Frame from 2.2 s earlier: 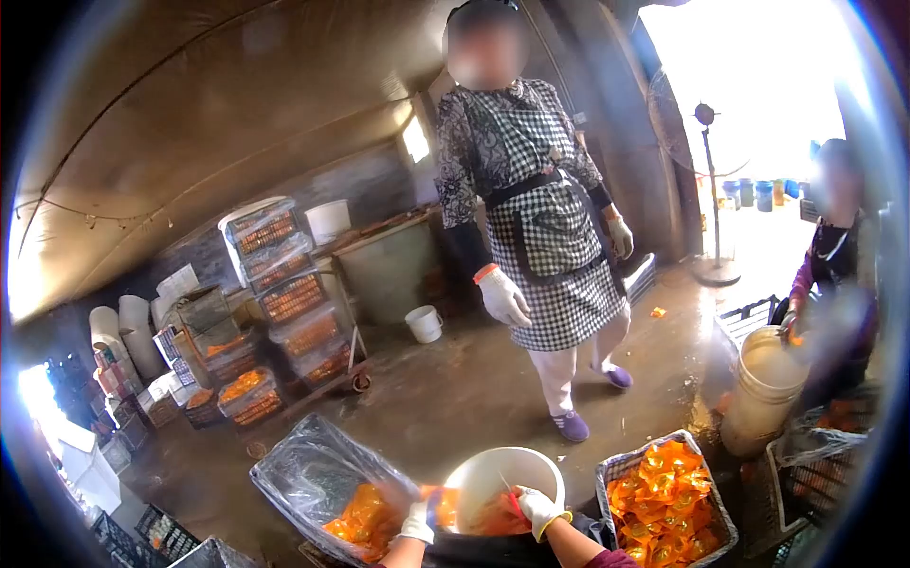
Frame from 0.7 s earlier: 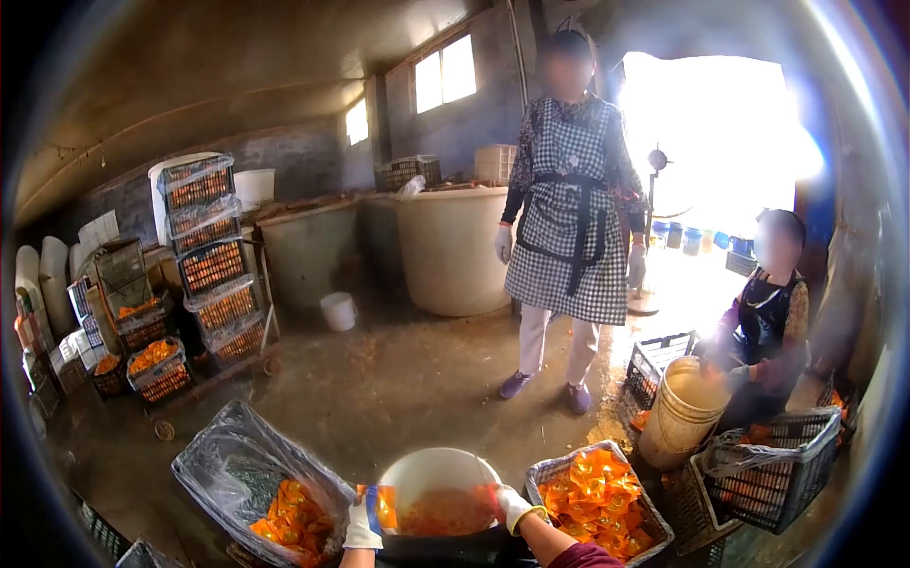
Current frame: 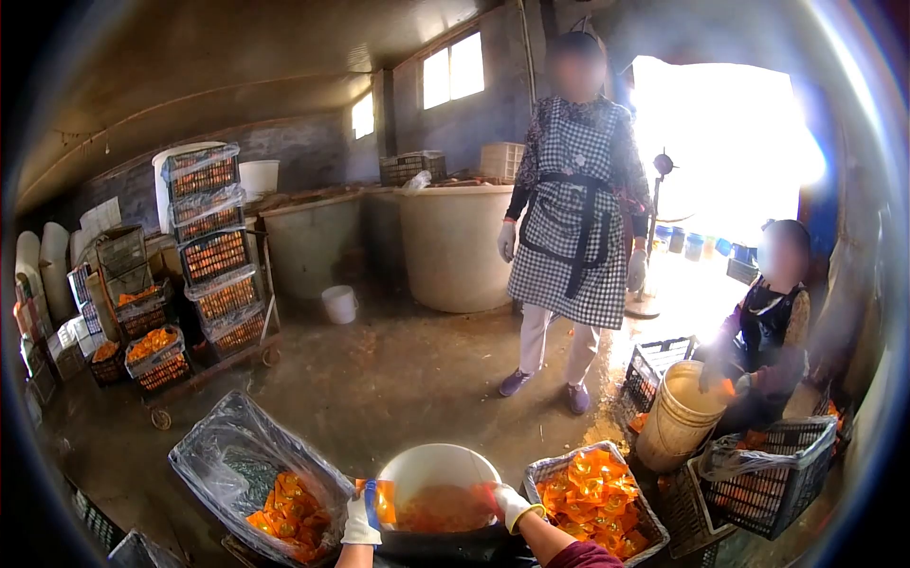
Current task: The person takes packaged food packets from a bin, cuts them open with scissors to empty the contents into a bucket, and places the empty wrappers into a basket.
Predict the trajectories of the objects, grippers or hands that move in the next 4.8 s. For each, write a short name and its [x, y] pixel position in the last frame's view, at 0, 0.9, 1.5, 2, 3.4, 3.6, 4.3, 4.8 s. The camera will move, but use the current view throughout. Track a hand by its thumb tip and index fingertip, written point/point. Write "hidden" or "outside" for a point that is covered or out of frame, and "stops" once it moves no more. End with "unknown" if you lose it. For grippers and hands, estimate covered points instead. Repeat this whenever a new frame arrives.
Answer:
red-handled scissors: [488, 494] [484, 495] [484, 496] [484, 498] [438, 512] [446, 509] [434, 504] [432, 501]
orange food packet: [378, 501] [378, 501] [376, 501] [376, 502] [388, 484] [391, 472] [384, 470] [403, 477]
left hand: [370, 484]/[376, 488] [371, 484]/[377, 488] [367, 483]/[374, 487] [367, 484]/[373, 486] [376, 474]/[390, 475] [384, 474]/[397, 475] [389, 486]/[390, 483] [403, 491]/[403, 482]
right hand: [473, 490]/[475, 494] [471, 491]/[472, 494] [477, 488]/[471, 489] [470, 493]/[471, 495] [429, 517]/[429, 511] [445, 497]/[440, 494] [429, 510]/[427, 497] [424, 506]/[422, 499]

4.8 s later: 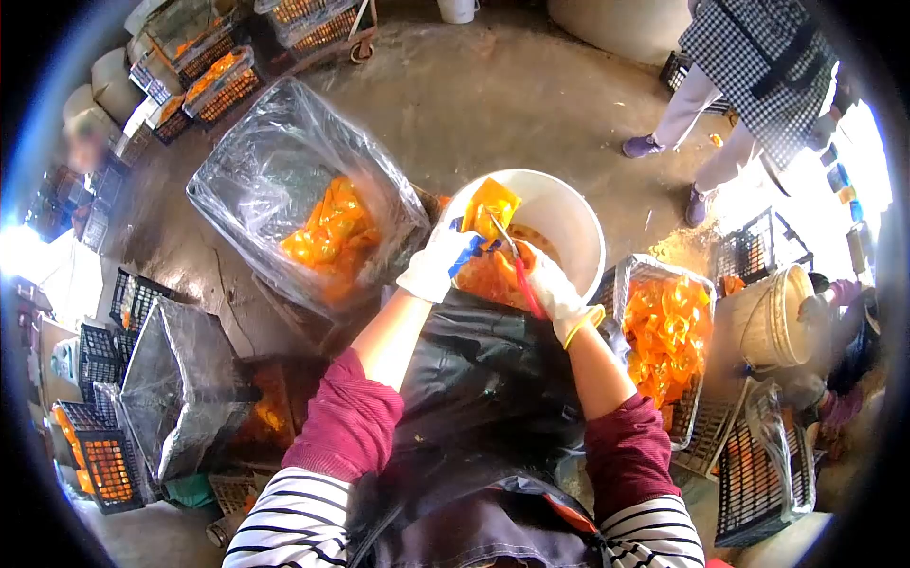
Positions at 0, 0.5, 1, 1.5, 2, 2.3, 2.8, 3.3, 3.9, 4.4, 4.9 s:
red-handled scissors: [516, 257] [514, 258] [517, 259] [518, 258] [527, 255] [557, 258] [607, 246] [578, 220] [558, 248] [522, 266] [528, 254]
orange food packet: [491, 209] [493, 214] [497, 214] [496, 209] [503, 200] [548, 186] hidden hidden hidden hidden hidden
orange food packet: hidden hidden hidden hidden hidden hidden hidden [368, 240] [362, 213] [479, 217] [499, 205]
left hand: [483, 229]/[487, 215] [470, 232]/[470, 227] [465, 220]/[471, 214] [487, 204]/[491, 199] [497, 211]/[495, 197] [419, 207]/[432, 197] [339, 238]/[332, 227] [371, 252]/[363, 246] [368, 218]/[358, 201] [456, 184]/[470, 198] [486, 212]/[489, 203]
right hand: [503, 263]/[503, 249] [503, 269]/[505, 264] [503, 270]/[504, 261] [505, 259]/[508, 252] [524, 252]/[526, 237] [558, 245]/[553, 232] [644, 241]/[613, 219] [605, 202]/[583, 194] [570, 220]/[553, 221] [506, 270]/[504, 253] [515, 248]/[511, 239]

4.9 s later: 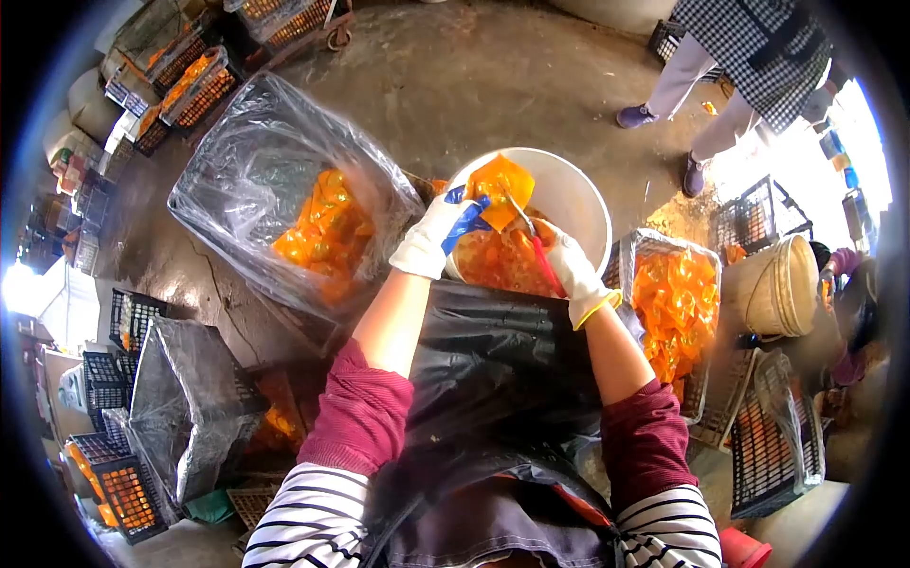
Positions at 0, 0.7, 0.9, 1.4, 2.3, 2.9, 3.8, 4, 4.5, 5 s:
red-handled scissors: [535, 239] [530, 238] [529, 245] [530, 239] [632, 244] [570, 204] [550, 264] [531, 258] [538, 241] [533, 243]
orange food packet: [500, 189] [508, 202] [511, 209] [512, 197] hidden hidden hidden hidden hidden hidden
orange food packet: hidden hidden hidden hidden hidden hidden [443, 175] [474, 191] [503, 182] [510, 204]
left hand: [488, 197]/[489, 187] [479, 206]/[480, 192] [476, 213]/[480, 202] [497, 190]/[497, 175] [300, 233]/[308, 226] [384, 219]/[376, 218] [429, 160]/[440, 158] [454, 166]/[467, 171] [483, 180]/[490, 170] [490, 203]/[497, 189]
right hand: [521, 234]/[515, 223] [522, 244]/[525, 232] [524, 250]/[526, 236] [515, 241]/[510, 234] [679, 241]/[646, 212] [597, 180]/[567, 171] [543, 233]/[525, 233] [510, 260]/[509, 249] [523, 240]/[518, 237] [520, 239]/[519, 231]

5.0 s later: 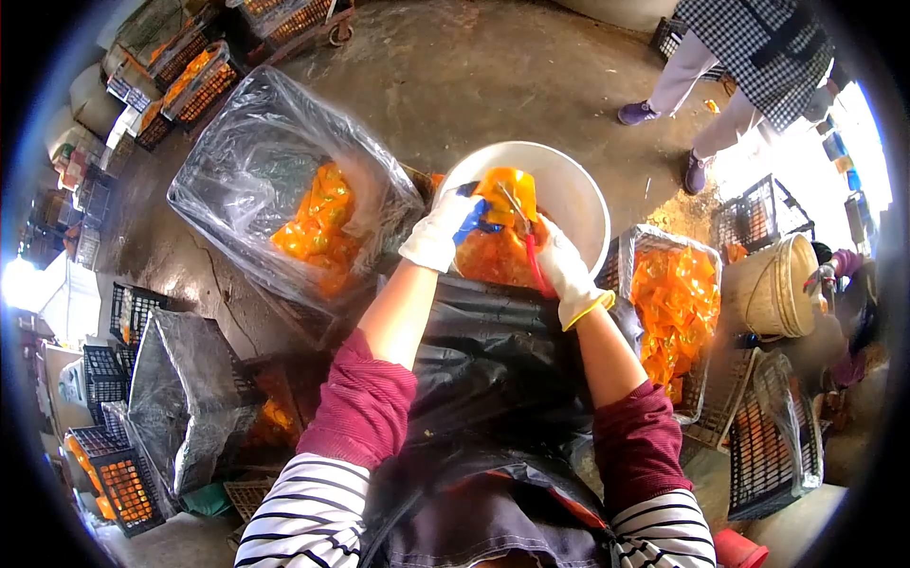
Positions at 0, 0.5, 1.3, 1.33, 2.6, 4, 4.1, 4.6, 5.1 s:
red-handled scissors: [529, 236] [525, 242] [529, 234] [530, 235] [575, 195] [526, 244] [529, 240] [526, 232] [528, 241]
left hand: [486, 196]/[493, 182] [474, 204]/[479, 191] [490, 187]/[490, 173] [490, 187]/[491, 171] [341, 248]/[339, 250] [467, 167]/[486, 166] [463, 161]/[477, 160] [502, 196]/[497, 178] [503, 210]/[500, 188]
right hand: [516, 232]/[515, 224] [515, 244]/[520, 233] [521, 228]/[516, 215] [523, 229]/[518, 216] [607, 176]/[578, 165] [510, 249]/[509, 242] [516, 245]/[515, 238] [522, 242]/[525, 234] [514, 245]/[518, 238]

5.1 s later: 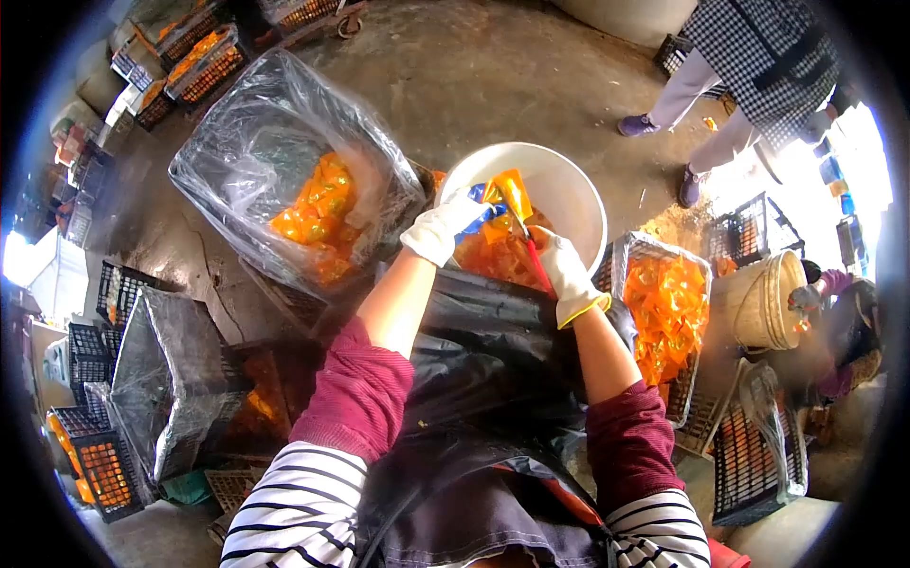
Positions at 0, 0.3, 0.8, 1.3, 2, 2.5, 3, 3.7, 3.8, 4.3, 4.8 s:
red-handled scissors: [529, 239] [527, 234] [533, 229] [636, 236] [581, 201] [572, 222] [528, 232] [540, 223] [535, 224] [524, 230] [513, 233]
orange food packet: hidden hidden hidden hidden hidden [392, 172] [446, 161] [392, 124] [355, 168] hidden hidden
orange food packet: [439, 179] [439, 179] [439, 179] [439, 179] [439, 179] [439, 179] [439, 179] [439, 179] [438, 177] [434, 169] [430, 159]
left hand: [506, 206]/[504, 186] [499, 183]/[504, 170] [496, 203]/[494, 181] [329, 219]/[327, 221] [358, 224]/[356, 227] [381, 160]/[387, 152] [448, 162]/[437, 137] [416, 127]/[400, 103] [446, 165]/[434, 139] [450, 173]/[457, 151] [422, 126]/[423, 115]
right hand: [516, 241]/[519, 235] [512, 235]/[507, 238] [537, 233]/[539, 220] [665, 231]/[635, 202] [611, 189]/[584, 176] [550, 217]/[538, 210] [517, 229]/[506, 227] [533, 220]/[521, 216] [528, 229]/[518, 220] [523, 234]/[517, 222] [503, 237]/[499, 221]

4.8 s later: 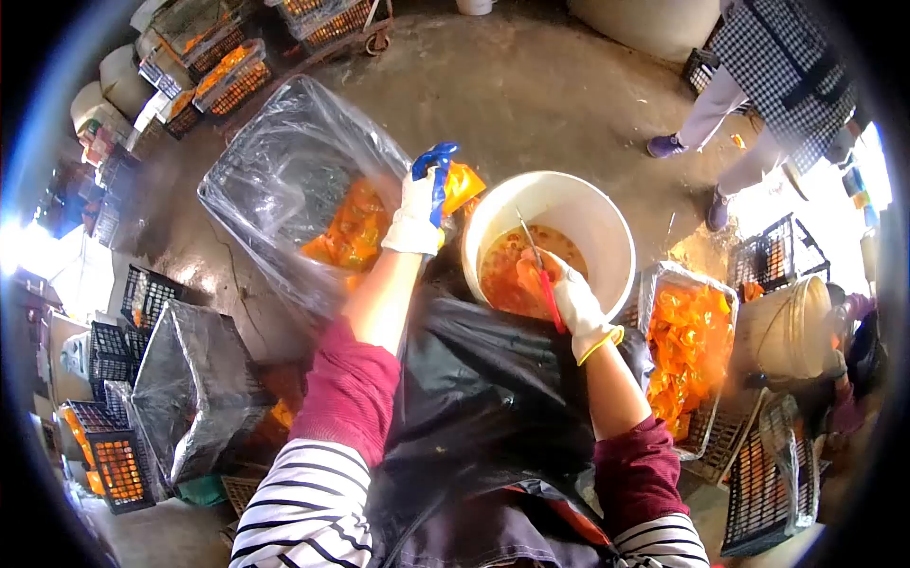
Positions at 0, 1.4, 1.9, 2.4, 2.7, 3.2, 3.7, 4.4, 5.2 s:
red-handled scissors: [540, 268] [563, 262] [562, 262] [560, 266] [564, 264] [569, 266] [577, 252] [588, 250] [554, 266]
orange food packet: [459, 186] [544, 207] [554, 221] [543, 229] [548, 219] [550, 223] [565, 207] [576, 202] hidden
left hand: [450, 158]/[451, 147] [529, 223]/[529, 201] [528, 240]/[528, 219] [519, 227]/[522, 210] [542, 218]/[543, 198] [532, 223]/[534, 217] [543, 230]/[545, 216] [562, 244]/[559, 223] [493, 181]/[508, 178]
right hand: [530, 272]/[527, 255] [546, 259]/[552, 243] [548, 267]/[551, 252] [554, 272]/[556, 266] [549, 262]/[543, 261] [562, 269]/[566, 262] [562, 252]/[566, 245] [571, 242]/[563, 239] [535, 269]/[531, 250]

